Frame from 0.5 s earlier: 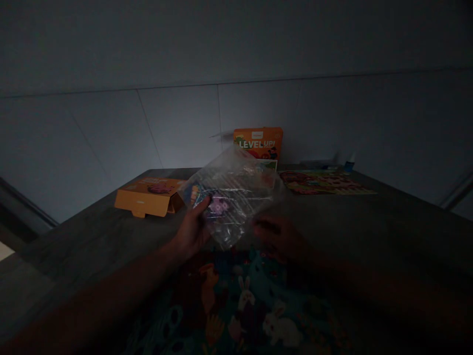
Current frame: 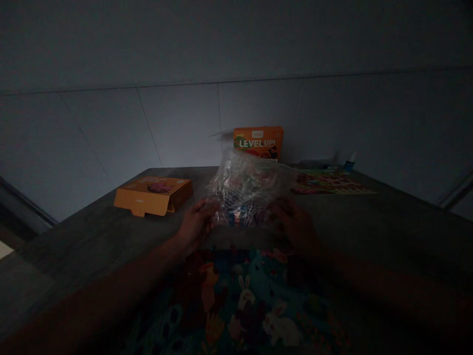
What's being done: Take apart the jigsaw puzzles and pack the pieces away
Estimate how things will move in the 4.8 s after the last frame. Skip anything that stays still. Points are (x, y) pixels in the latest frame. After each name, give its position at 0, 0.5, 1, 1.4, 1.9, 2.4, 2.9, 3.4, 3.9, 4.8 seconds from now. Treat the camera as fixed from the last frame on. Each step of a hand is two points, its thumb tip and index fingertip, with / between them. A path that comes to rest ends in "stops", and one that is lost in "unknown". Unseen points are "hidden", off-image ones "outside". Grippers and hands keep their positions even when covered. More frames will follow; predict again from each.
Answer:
clear plastic bag with blue and purple puzzle pieces: (244, 195) (235, 203) stops
teal jigsaw puzzle with rabbits: (256, 317) (256, 317) (265, 308) (276, 312) (277, 312) (277, 312) (277, 312) (277, 312) (276, 307) (274, 304)
stack of loose puzzle pieces: hidden hidden hidden hidden hidden hidden hidden (231, 244) (247, 248) (243, 251)
left hand: (220, 208)/(219, 203) (210, 213)/(211, 204) (211, 264)/(216, 244) (218, 274)/(220, 249) (220, 273)/(218, 251) (218, 274)/(219, 252) (215, 244)/(218, 243) (231, 249)/(236, 242) (231, 260)/(241, 255) (234, 257)/(241, 251)
right hand: (271, 206)/(271, 204) (250, 279)/(242, 250) (273, 271)/(258, 253) (269, 251)/(258, 248) (248, 272)/(238, 255) (248, 270)/(237, 261) (248, 269)/(238, 262) (250, 264)/(238, 237) (250, 261)/(242, 233) (255, 254)/(249, 248)

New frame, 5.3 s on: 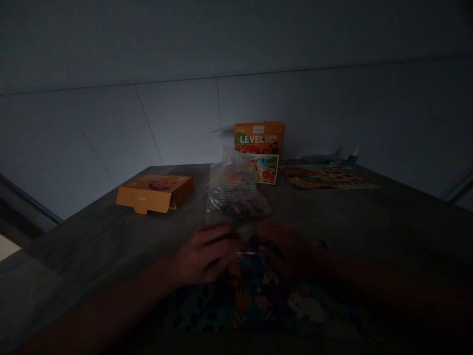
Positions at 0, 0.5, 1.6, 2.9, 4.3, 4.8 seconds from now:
teal jigsaw puzzle with rabbits: (279, 299) (279, 299) (279, 299) (283, 305) (283, 309) (283, 309)
stack of loose puzzle pieces: (248, 253) (258, 240) (245, 240) (250, 255) (248, 250) (246, 247)
left hand: (238, 256)/(249, 254) (246, 259)/(250, 263) (239, 247)/(249, 239) (247, 259)/(243, 252) (236, 236)/(240, 235) (233, 235)/(243, 221)
right hand: (263, 247)/(253, 246) (276, 237)/(271, 234) (252, 252)/(260, 246) (254, 260)/(272, 258) (253, 286)/(260, 264) (249, 295)/(242, 259)

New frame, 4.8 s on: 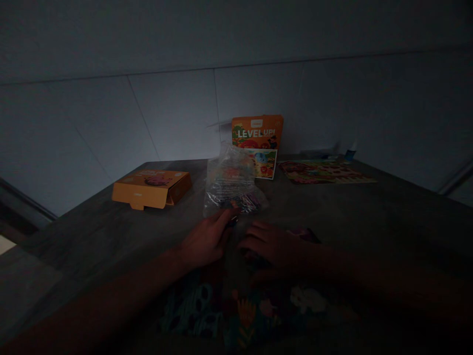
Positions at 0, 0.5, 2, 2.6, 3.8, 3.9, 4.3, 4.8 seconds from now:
stack of loose puzzle pieces: (244, 242) (249, 248) (242, 232) (246, 238) (247, 233) (247, 234) (246, 238) (250, 227)
left hand: (230, 230)/(240, 216) (241, 264)/(256, 246) (235, 246)/(243, 215) (237, 255)/(235, 231) (222, 274)/(219, 238) (223, 274)/(220, 239) (235, 277)/(240, 233) (238, 254)/(243, 212)
right hand: (246, 288)/(240, 253) (252, 271)/(260, 242) (252, 241)/(238, 218) (251, 246)/(242, 237) (248, 242)/(247, 229) (247, 244)/(246, 232) (248, 240)/(249, 233) (254, 229)/(251, 209)

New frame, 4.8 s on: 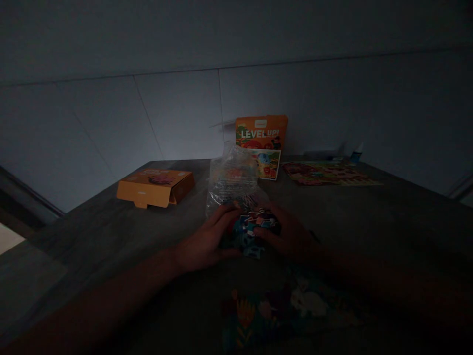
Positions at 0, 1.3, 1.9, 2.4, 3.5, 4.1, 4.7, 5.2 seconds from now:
stack of loose puzzle pieces: (253, 228) (249, 239) (248, 224) (249, 233) (250, 233) (242, 227) (243, 230) (240, 227)
left hand: (240, 254)/(246, 213) (237, 253)/(245, 234) (236, 243)/(237, 224) (231, 224)/(232, 223) (249, 244)/(252, 225) (243, 238)/(245, 217) (246, 242)/(243, 221) (241, 236)/(242, 223)
right hand: (256, 230)/(254, 210) (255, 246)/(251, 235) (256, 235)/(251, 213) (253, 247)/(250, 227) (248, 249)/(250, 228) (252, 233)/(249, 227) (251, 241)/(247, 227) (252, 236)/(249, 223)

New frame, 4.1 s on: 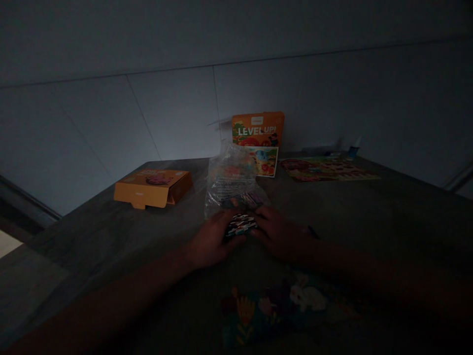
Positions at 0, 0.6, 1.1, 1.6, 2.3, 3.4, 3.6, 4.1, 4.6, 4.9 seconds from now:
teal jigsaw puzzle with rabbits: (279, 299) (279, 299) (279, 299) (279, 303) (241, 282) (241, 301) (245, 308) (241, 297) stops
left hand: (243, 236)/(244, 215) (245, 240)/(242, 219) (240, 234)/(241, 221) (236, 231)/(236, 221) (236, 230)/(236, 219) (241, 233)/(241, 223) (245, 239)/(246, 227) (238, 231)/(240, 216) stops
right hand: (251, 231)/(248, 224) (250, 239)/(246, 225) (251, 234)/(248, 221) (299, 254)/(301, 232) (255, 242)/(262, 228) (249, 239)/(260, 234) (247, 247)/(262, 238) (247, 247)/(256, 230) (258, 234)/(248, 228) (257, 230)/(249, 214)

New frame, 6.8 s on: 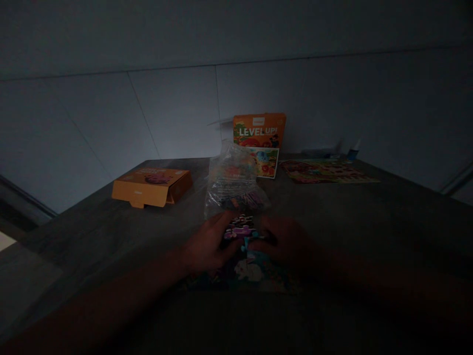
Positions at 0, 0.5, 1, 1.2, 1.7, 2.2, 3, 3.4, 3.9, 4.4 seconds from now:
clear plastic bag with blue and purple puzzle pieces: (235, 192) (235, 192) (235, 192) (235, 192) (235, 192) (235, 192) (235, 192) (235, 192) (233, 192) (214, 189)
teal jigsaw puzzle with rabbits: (240, 273) (239, 270) (234, 268) (233, 265) (232, 263) (232, 264) (224, 272) stops
stack of loose puzzle pieces: (241, 229) (245, 236) (246, 236) (245, 234) (243, 233) (247, 237) (243, 236) (248, 235) (251, 229) (276, 193)
left hand: (238, 242)/(244, 218) (243, 250)/(251, 227) (241, 248)/(252, 227) (239, 244)/(248, 224) (238, 242)/(250, 222) (242, 255)/(254, 227) (243, 244)/(248, 225) (256, 262)/(251, 218) (214, 202)/(204, 192) (183, 189)/(182, 185)
right hand: (248, 246)/(265, 241) (249, 249)/(258, 234) (270, 250)/(253, 231) (267, 246)/(251, 230) (274, 242)/(271, 246) (256, 240)/(250, 230) (256, 242)/(250, 228) (248, 251)/(238, 214) (250, 239)/(246, 219) (272, 190)/(276, 191)

